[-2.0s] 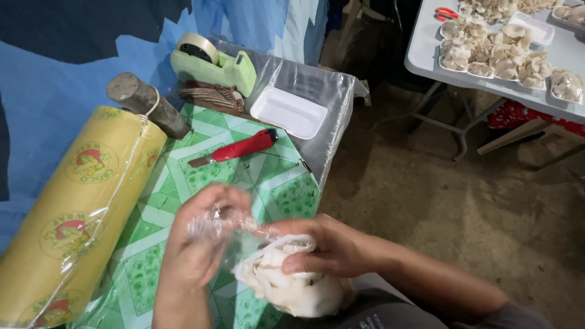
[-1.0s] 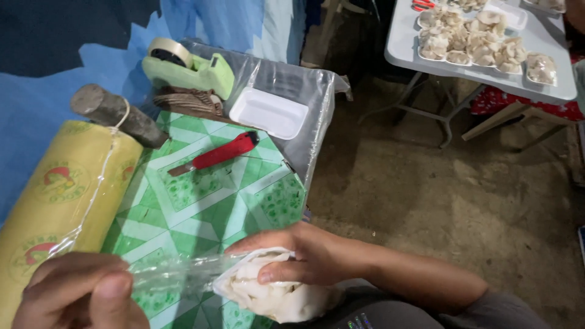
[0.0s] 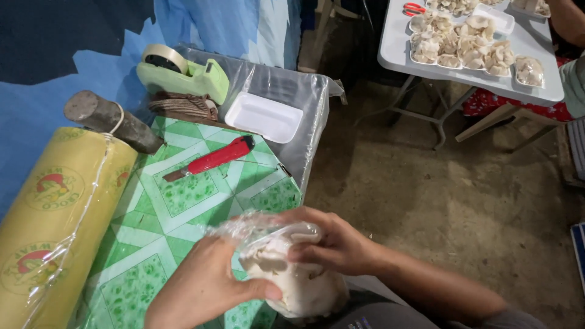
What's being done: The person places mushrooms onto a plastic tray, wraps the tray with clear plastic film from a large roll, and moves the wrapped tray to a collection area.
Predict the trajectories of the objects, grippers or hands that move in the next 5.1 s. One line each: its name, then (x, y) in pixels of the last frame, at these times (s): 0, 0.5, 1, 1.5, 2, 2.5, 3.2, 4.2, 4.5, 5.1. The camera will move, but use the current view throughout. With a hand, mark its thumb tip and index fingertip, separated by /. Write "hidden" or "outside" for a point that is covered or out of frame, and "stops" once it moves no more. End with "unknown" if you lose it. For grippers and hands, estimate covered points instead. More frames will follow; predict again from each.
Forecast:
film-wrapped tray of mushrooms: (294, 272) (288, 277) (284, 280) (287, 278) (284, 280) (289, 276) (297, 268) (300, 275) (302, 271) (298, 282)
left hand: (289, 293)/(277, 222) (199, 244)/(193, 244) (195, 242)/(189, 247) (148, 279)/(110, 258) (164, 262)/(161, 262) (163, 293)/(142, 208) (251, 219)/(267, 213) (260, 207)/(284, 217) (262, 206)/(281, 217) (254, 215)/(279, 213)
right hand: (291, 255)/(277, 223) (284, 263)/(267, 229) (280, 268)/(261, 235) (283, 262)/(264, 228) (279, 270)/(258, 235) (281, 258)/(264, 226) (291, 247)/(283, 223) (309, 207)/(308, 217) (304, 230)/(301, 228) (301, 216)/(326, 228)

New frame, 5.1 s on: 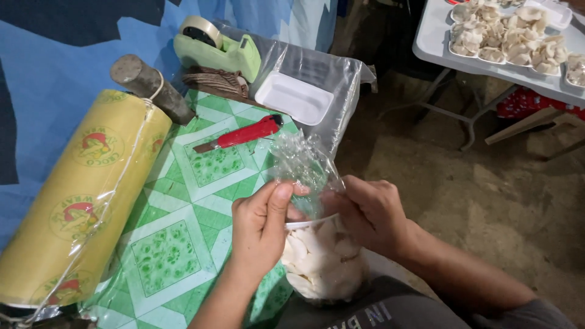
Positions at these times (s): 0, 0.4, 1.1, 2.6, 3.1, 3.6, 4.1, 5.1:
film-wrapped tray of mushrooms: (322, 259) (321, 255) (320, 250) (353, 192) (343, 186) (329, 190) (312, 188) (336, 180)
left hand: (285, 189)/(307, 190) (286, 185)/(253, 136) (287, 170)/(309, 185) (315, 205)/(353, 215) (253, 190)/(294, 177) (234, 196)/(286, 165) (238, 214)/(272, 181) (392, 259)/(368, 194)
right hand: (329, 196)/(353, 210) (320, 187)/(313, 150) (333, 244)/(317, 223) (414, 175)/(371, 170) (440, 160)/(373, 163) (391, 147)/(379, 172) (377, 150)/(371, 103) (381, 165)/(330, 139)

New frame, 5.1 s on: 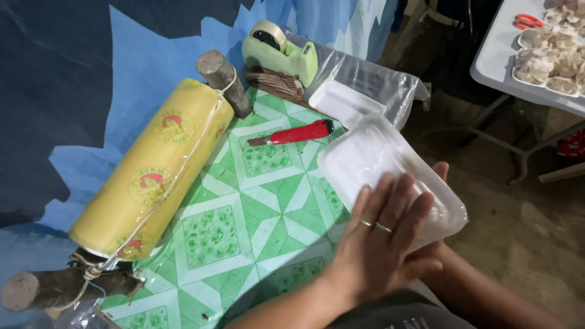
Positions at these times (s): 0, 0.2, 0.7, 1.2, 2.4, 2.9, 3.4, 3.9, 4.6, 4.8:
film-wrapped tray of mushrooms: (391, 181) (360, 161) (379, 182) (371, 181) (366, 144) (367, 153) (368, 158) (382, 175) (387, 170) (376, 168)
left hand: (440, 267)/(426, 197) (337, 200)/(332, 160) (300, 174)/(323, 153) (288, 150)/(329, 163) (346, 193)/(311, 121) (340, 193)/(286, 113) (295, 158)/(329, 144) (320, 158)/(343, 171) (322, 183)/(334, 155) (312, 179)/(323, 151)
right hand: (441, 172)/(389, 142) (392, 197)/(403, 141) (474, 160)/(429, 182) (449, 159)/(412, 164) (416, 148)/(404, 116) (432, 146)/(396, 141) (444, 123)/(399, 125) (458, 154)/(416, 160) (475, 134)/(404, 140) (458, 129)/(399, 140)

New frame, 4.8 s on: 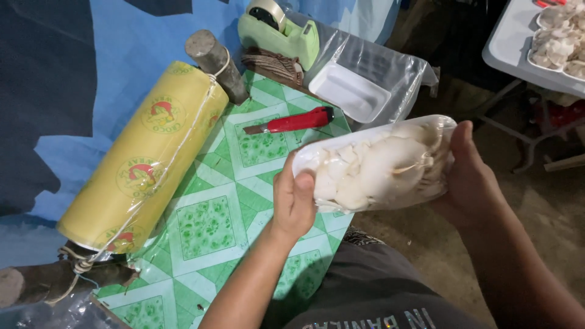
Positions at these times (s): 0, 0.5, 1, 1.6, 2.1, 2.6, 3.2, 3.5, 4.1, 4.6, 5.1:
film-wrapped tray of mushrooms: (375, 165) (317, 155) (318, 155) (323, 155) (352, 182) (535, 253) outside outside outside outside outside
left hand: (306, 179)/(319, 147) (283, 143)/(285, 145) (284, 145)/(283, 145) (287, 143)/(286, 142) (321, 172)/(303, 173) (489, 230)/(491, 220) outside outside outside outside outside
right hand: (464, 125)/(400, 135) (353, 122)/(334, 137) (355, 124)/(335, 136) (352, 124)/(335, 140) (389, 150)/(365, 161) outside/(546, 228) outside outside outside outside outside

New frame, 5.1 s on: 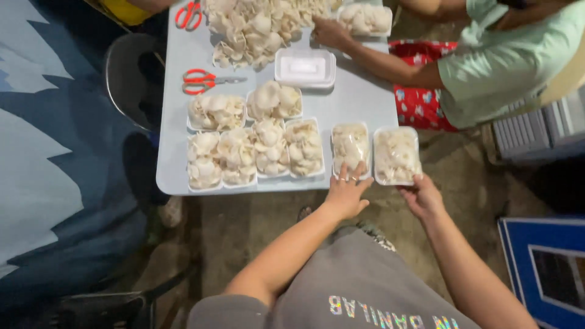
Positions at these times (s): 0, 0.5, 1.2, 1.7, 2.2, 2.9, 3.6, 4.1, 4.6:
film-wrapped tray of mushrooms: (397, 155) (382, 143) (374, 148) (374, 148) (374, 148) (374, 148) (374, 148) (374, 148) hidden
unwrapped tray of mushrooms: (304, 146) (304, 146) (304, 146) (303, 148) (293, 147) (304, 162) (302, 249) outside outside
left hand: (367, 203)/(370, 180) (359, 188)/(360, 166) (269, 197)/(268, 193) (259, 176)/(256, 183) (248, 176)/(249, 180) (269, 199)/(280, 199) (275, 276)/(306, 242) outside outside
right hand: (412, 168)/(415, 164) (386, 159)/(404, 144) (324, 176)/(325, 176) (322, 167)/(321, 171) (304, 173)/(311, 160) (319, 183)/(322, 167) (337, 252)/(326, 230) outside outside

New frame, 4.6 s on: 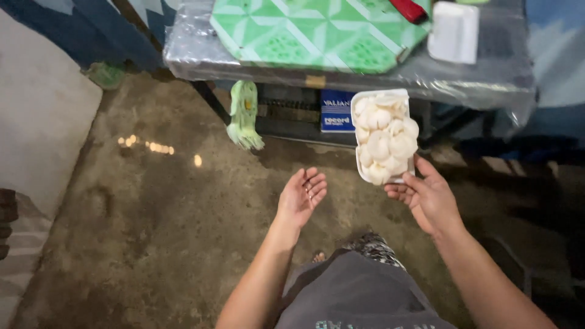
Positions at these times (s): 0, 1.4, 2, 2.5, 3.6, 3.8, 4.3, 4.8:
unwrapped tray of mushrooms: (384, 136) outside outside outside outside stops
left hand: (303, 171)/(315, 171) outside outside outside outside/(285, 9) outside (287, 10)/(292, 10) (287, 8)/(287, 14)
right hand: (405, 175)/(407, 151) outside outside outside outside (326, 6)/(329, 1) (308, 33)/(311, 32) outside

